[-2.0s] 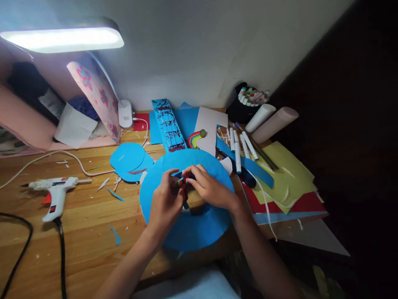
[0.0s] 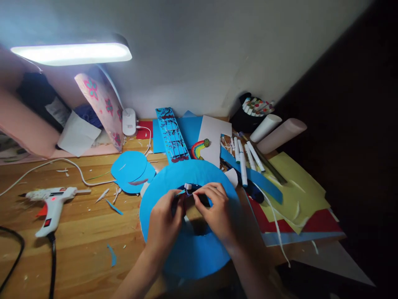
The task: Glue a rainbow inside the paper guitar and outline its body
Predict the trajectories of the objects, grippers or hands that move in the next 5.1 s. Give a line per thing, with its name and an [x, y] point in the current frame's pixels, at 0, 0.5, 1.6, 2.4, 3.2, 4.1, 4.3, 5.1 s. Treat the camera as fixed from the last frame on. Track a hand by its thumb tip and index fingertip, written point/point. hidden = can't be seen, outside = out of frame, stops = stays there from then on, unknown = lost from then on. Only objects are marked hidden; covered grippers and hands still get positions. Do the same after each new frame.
small paper rainbow with a blue cloud: [185, 194] [202, 203] [198, 197] [189, 194] [196, 205] [193, 210] [194, 210] [198, 208]
left hand: [183, 198]/[186, 197] [188, 208]/[195, 194] [192, 197]/[191, 199] [185, 192]/[184, 195] [185, 195]/[186, 196] [193, 197]/[194, 198] [193, 195]/[193, 197] [194, 192]/[190, 193]

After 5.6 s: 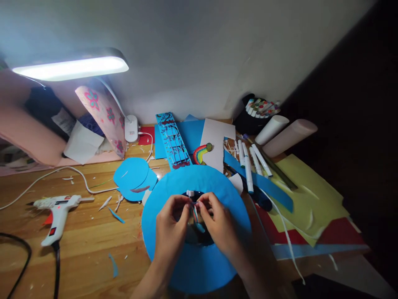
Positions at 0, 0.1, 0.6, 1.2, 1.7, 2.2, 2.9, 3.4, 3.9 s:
small paper rainbow with a blue cloud: [195, 215] [194, 215] [196, 217] [193, 204] [190, 201] [193, 212] [194, 213] [194, 219] [185, 204]
left hand: [191, 202]/[190, 201] [191, 202]/[190, 202] [191, 203]/[192, 203] [194, 203]/[193, 200] [189, 205]/[190, 194] [187, 203]/[189, 192] [182, 198]/[185, 190] [185, 196]/[185, 187] [185, 196]/[183, 184]
right hand: [200, 202]/[198, 203] [200, 203]/[198, 203] [200, 203]/[198, 202] [196, 199]/[195, 200] [195, 202]/[191, 203] [192, 200]/[190, 196] [186, 197]/[187, 198] [186, 199]/[187, 200] [189, 199]/[188, 200]

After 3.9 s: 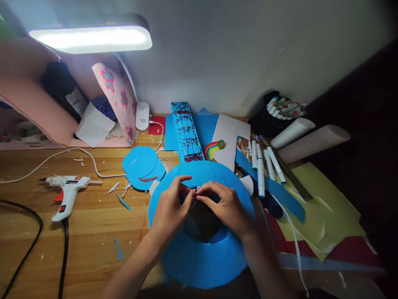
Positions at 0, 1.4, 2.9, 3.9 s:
small paper rainbow with a blue cloud: [194, 199] [193, 208] [195, 202] [200, 211]
left hand: [195, 191]/[193, 179] [191, 193]/[193, 181] [193, 193]/[193, 196] [196, 196]/[196, 198]

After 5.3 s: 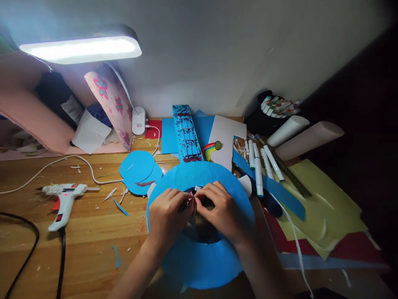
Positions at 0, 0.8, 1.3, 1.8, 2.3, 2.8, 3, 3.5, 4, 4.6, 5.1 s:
right hand: [199, 197]/[197, 201] [198, 196]/[194, 197] [200, 193]/[194, 193] [200, 194]/[196, 195] [199, 194]/[195, 195] [198, 194]/[195, 196] [198, 195]/[195, 196] [198, 196]/[195, 196] [198, 194]/[194, 193] [199, 195]/[194, 193] [197, 195]/[194, 196]

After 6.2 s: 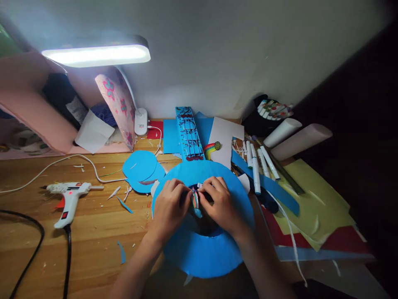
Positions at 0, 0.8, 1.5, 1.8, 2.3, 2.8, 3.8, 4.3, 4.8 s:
round blue paper guitar body: [203, 218] [203, 218] [203, 218] [203, 218] [203, 218] [203, 218] [203, 218] [205, 214] [207, 211]
left hand: [191, 192]/[191, 193] [194, 195]/[192, 197] [195, 201]/[197, 199] [194, 201]/[195, 202] [196, 204]/[195, 204] [195, 203]/[194, 205] [194, 202]/[193, 206] [196, 193]/[192, 188] [198, 185]/[195, 168]
right hand: [201, 191]/[198, 194] [203, 198]/[206, 196] [206, 199]/[205, 204] [205, 200]/[208, 204] [202, 189]/[203, 188] [202, 188]/[203, 192] [202, 187]/[203, 192] [208, 186]/[209, 189] [224, 186]/[225, 180]

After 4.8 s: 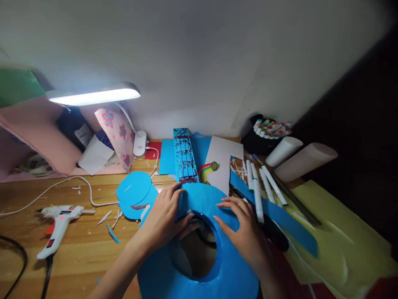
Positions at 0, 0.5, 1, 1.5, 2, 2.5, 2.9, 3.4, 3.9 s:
round blue paper guitar body: [197, 246] [195, 246] [195, 256] [194, 254] [195, 254] [193, 252] [196, 252] stops
right hand: [217, 215]/[219, 207] [214, 217]/[218, 197] [196, 216]/[197, 217] [198, 215]/[195, 217] [198, 215]/[195, 221] [197, 216]/[197, 222] [198, 215]/[199, 218] [197, 218]/[196, 220] [199, 216]/[198, 217]

